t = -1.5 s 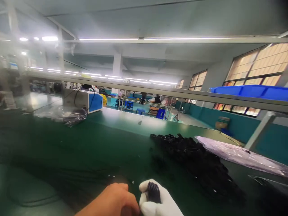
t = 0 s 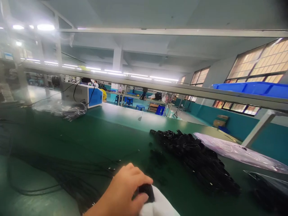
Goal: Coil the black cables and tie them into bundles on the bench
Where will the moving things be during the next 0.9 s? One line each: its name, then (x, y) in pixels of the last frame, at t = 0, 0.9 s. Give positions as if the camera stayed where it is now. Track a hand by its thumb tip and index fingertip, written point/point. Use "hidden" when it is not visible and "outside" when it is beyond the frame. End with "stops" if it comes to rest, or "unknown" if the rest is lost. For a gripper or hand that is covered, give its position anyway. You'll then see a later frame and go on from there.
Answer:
coiled black cable: (145, 193) (139, 197)
left hand: (139, 197)/(151, 182) (129, 183)/(141, 182)

